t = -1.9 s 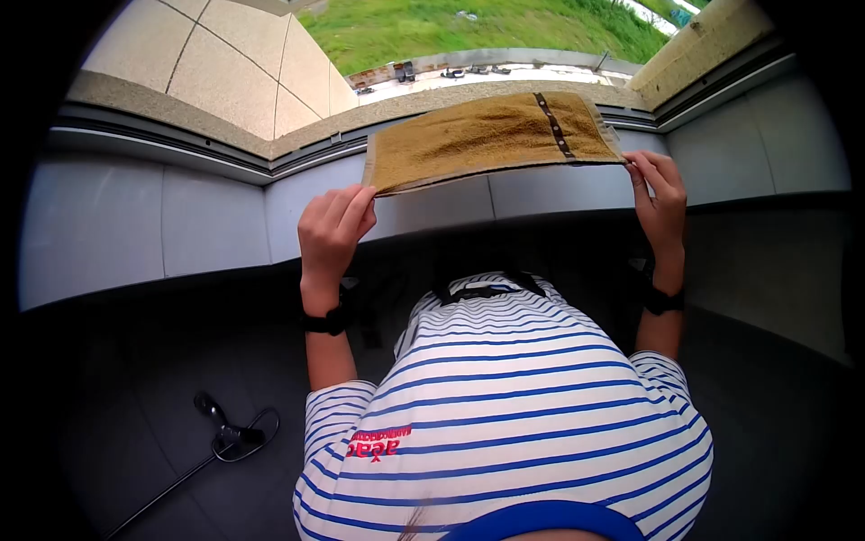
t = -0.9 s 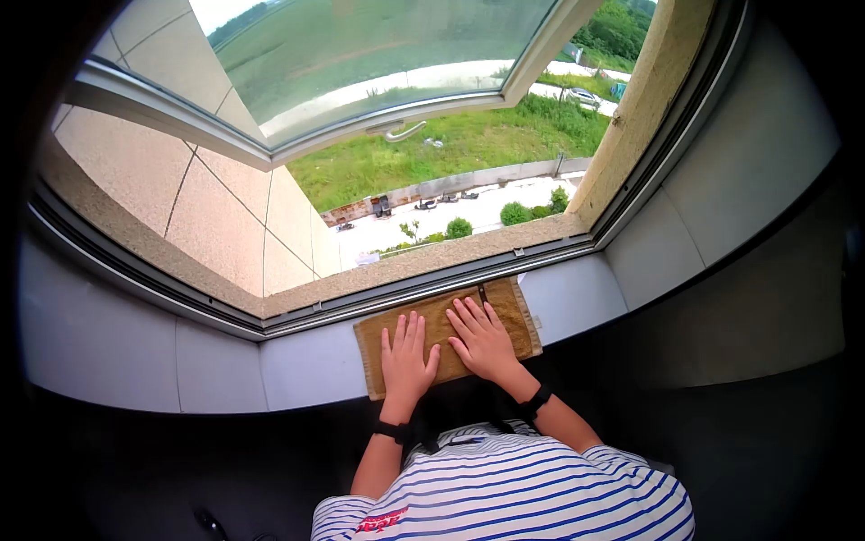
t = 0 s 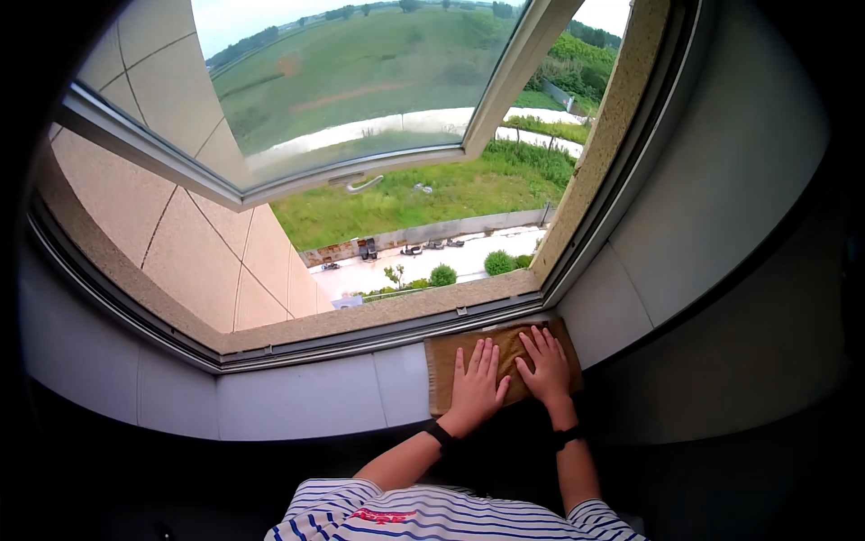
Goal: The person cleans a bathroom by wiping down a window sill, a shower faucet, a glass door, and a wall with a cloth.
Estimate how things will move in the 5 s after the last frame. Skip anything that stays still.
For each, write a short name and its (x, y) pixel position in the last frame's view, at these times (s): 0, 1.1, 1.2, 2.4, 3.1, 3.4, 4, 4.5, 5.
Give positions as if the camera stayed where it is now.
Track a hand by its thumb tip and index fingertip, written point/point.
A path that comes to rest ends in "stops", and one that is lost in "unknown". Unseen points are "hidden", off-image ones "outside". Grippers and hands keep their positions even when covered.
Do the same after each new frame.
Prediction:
brown cloth with dark stripe: (503, 365) (258, 418) (249, 418) (270, 417) (259, 426) (240, 396) (277, 405) (283, 400) (270, 393)
left hand: (508, 377)/(494, 345) (259, 445)/(245, 423) (255, 443)/(241, 427) (243, 420)/(236, 402) (215, 412)/(213, 403) (197, 408)/(192, 396) (235, 401)/(228, 382) (266, 413)/(263, 391) (250, 405)/(245, 384)
right hand: (517, 360)/(521, 335) (251, 421)/(244, 396) (239, 425)/(228, 403) (318, 388)/(312, 372) (325, 378)/(320, 372) (334, 383)/(321, 377) (352, 380)/(341, 357) (286, 402)/(306, 377) (258, 400)/(270, 372)

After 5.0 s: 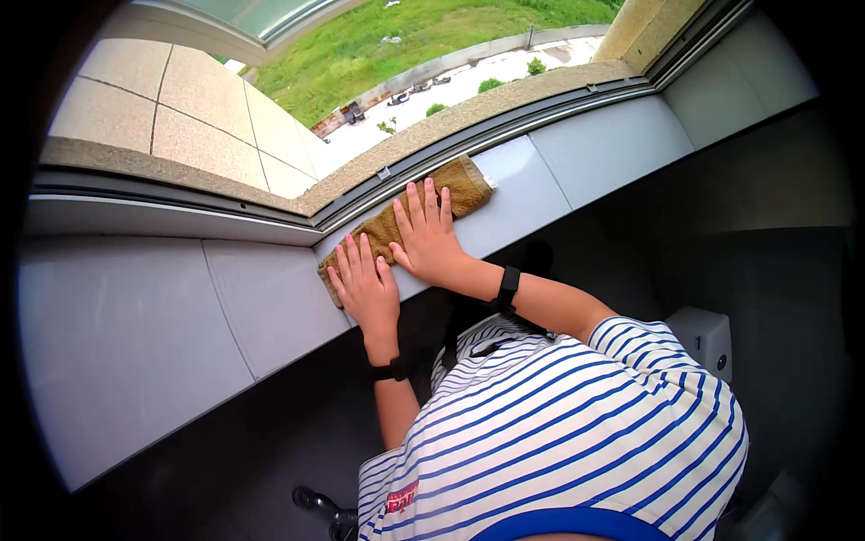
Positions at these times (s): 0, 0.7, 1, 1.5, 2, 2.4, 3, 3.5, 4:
brown cloth with dark stripe: (404, 229) (641, 151) (649, 152) (640, 158) (634, 161) (634, 161) (634, 161) hidden hidden
left hand: (379, 259)/(362, 234) (644, 174)/(635, 141) (647, 182)/(643, 148) (616, 192)/(606, 167) (569, 167)/(541, 138) (555, 180)/(545, 164) (528, 137)/(516, 134) (527, 136)/(518, 135) (529, 137)/(523, 135)
right hand: (390, 246)/(397, 201) (647, 158)/(655, 132) (653, 158)/(664, 133) (636, 165)/(640, 134) (635, 166)/(639, 134) unknown

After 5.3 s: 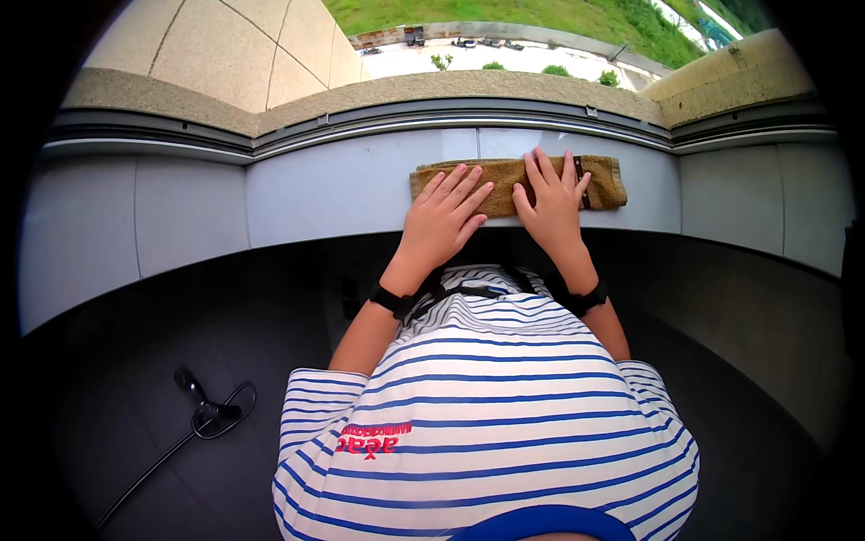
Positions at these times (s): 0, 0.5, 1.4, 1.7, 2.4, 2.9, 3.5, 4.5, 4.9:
brown cloth with dark stripe: (518, 187) (501, 186) (512, 187) (506, 185) (487, 182) (484, 182) (479, 180) (486, 180) (478, 179)
left hand: (484, 216)/(490, 183) (473, 220)/(479, 187) (471, 217)/(478, 185) (460, 207)/(462, 175) (456, 203)/(455, 176) unknown
right hand: (520, 186)/(528, 157) (482, 136)/(481, 130) (599, 161)/(610, 151) (594, 164)/(601, 160) (503, 130)/(499, 120) (486, 127)/(487, 124) (483, 127)/(483, 126) (487, 129)/(489, 124) (492, 135)/(485, 125)

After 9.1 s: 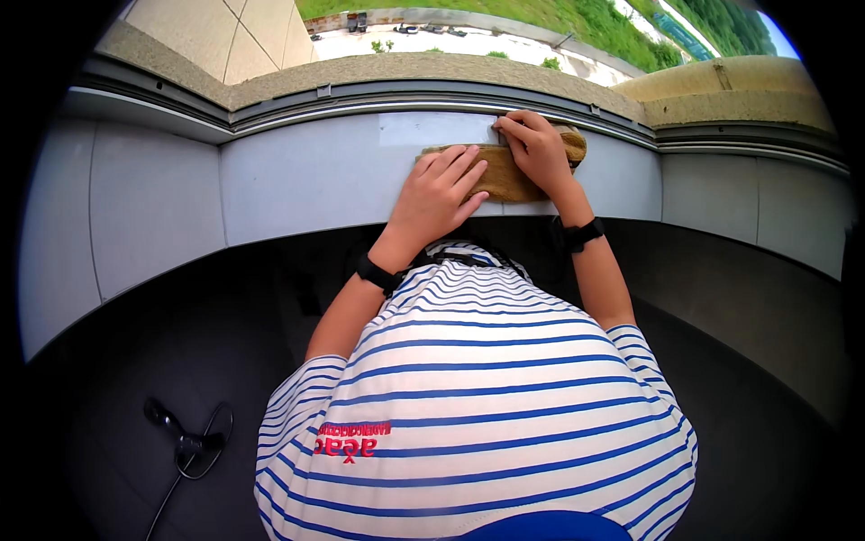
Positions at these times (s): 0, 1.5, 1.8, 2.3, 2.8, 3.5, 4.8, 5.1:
brown cloth with dark stripe: (503, 172) (540, 175) (551, 177) (554, 177) (623, 186) (625, 186) (621, 175) (620, 186)
left hand: (482, 194)/(484, 165) (484, 205)/(496, 178) (493, 214)/(504, 179) (511, 208)/(520, 171) (605, 212)/(615, 181) (597, 218)/(610, 186) (607, 214)/(616, 177) (600, 217)/(616, 188)
right hand: (508, 133)/(498, 125) (619, 169)/(625, 166) (576, 172)/(592, 152) (551, 179)/(556, 157) (629, 179)/(647, 165) (628, 195)/(648, 189) (621, 176)/(641, 171) (614, 193)/(635, 188)

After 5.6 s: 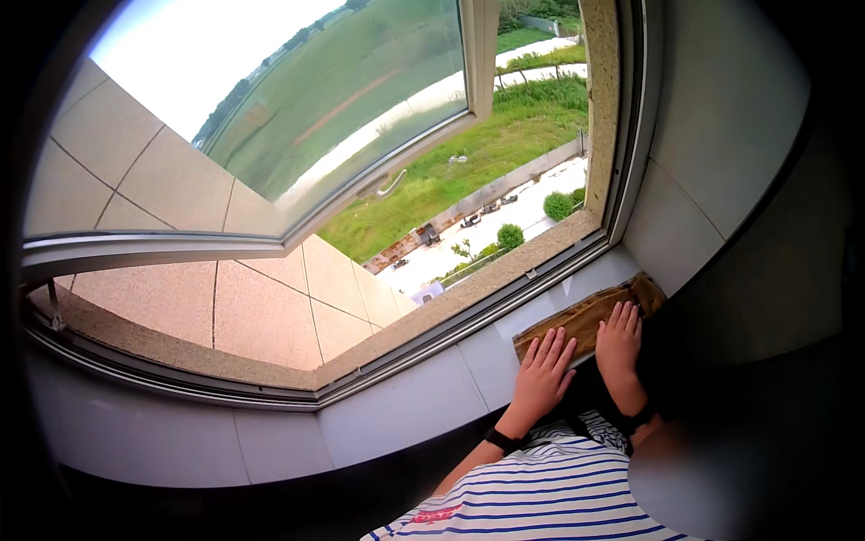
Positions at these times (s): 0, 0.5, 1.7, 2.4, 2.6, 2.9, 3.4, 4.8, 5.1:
brown cloth with dark stripe: (588, 321) (503, 364) (475, 397) (373, 410) (368, 410) (366, 411) (365, 410) (364, 409) (358, 413)
left hand: (572, 371)/(571, 338) (476, 396)/(474, 378) (329, 464)/(296, 468) (382, 438)/(369, 412) (377, 436)/(367, 412) (375, 436)/(367, 412) (376, 434)/(368, 411) (372, 432)/(365, 410) (392, 430)/(390, 393)
right hand: (599, 323)/(618, 303) (524, 359)/(537, 338) (464, 386)/(469, 374) (381, 413)/(383, 399) (370, 408)/(371, 395) (354, 369)/(346, 357) (364, 366)/(362, 364) (314, 346)/(305, 342) (295, 346)/(286, 344)

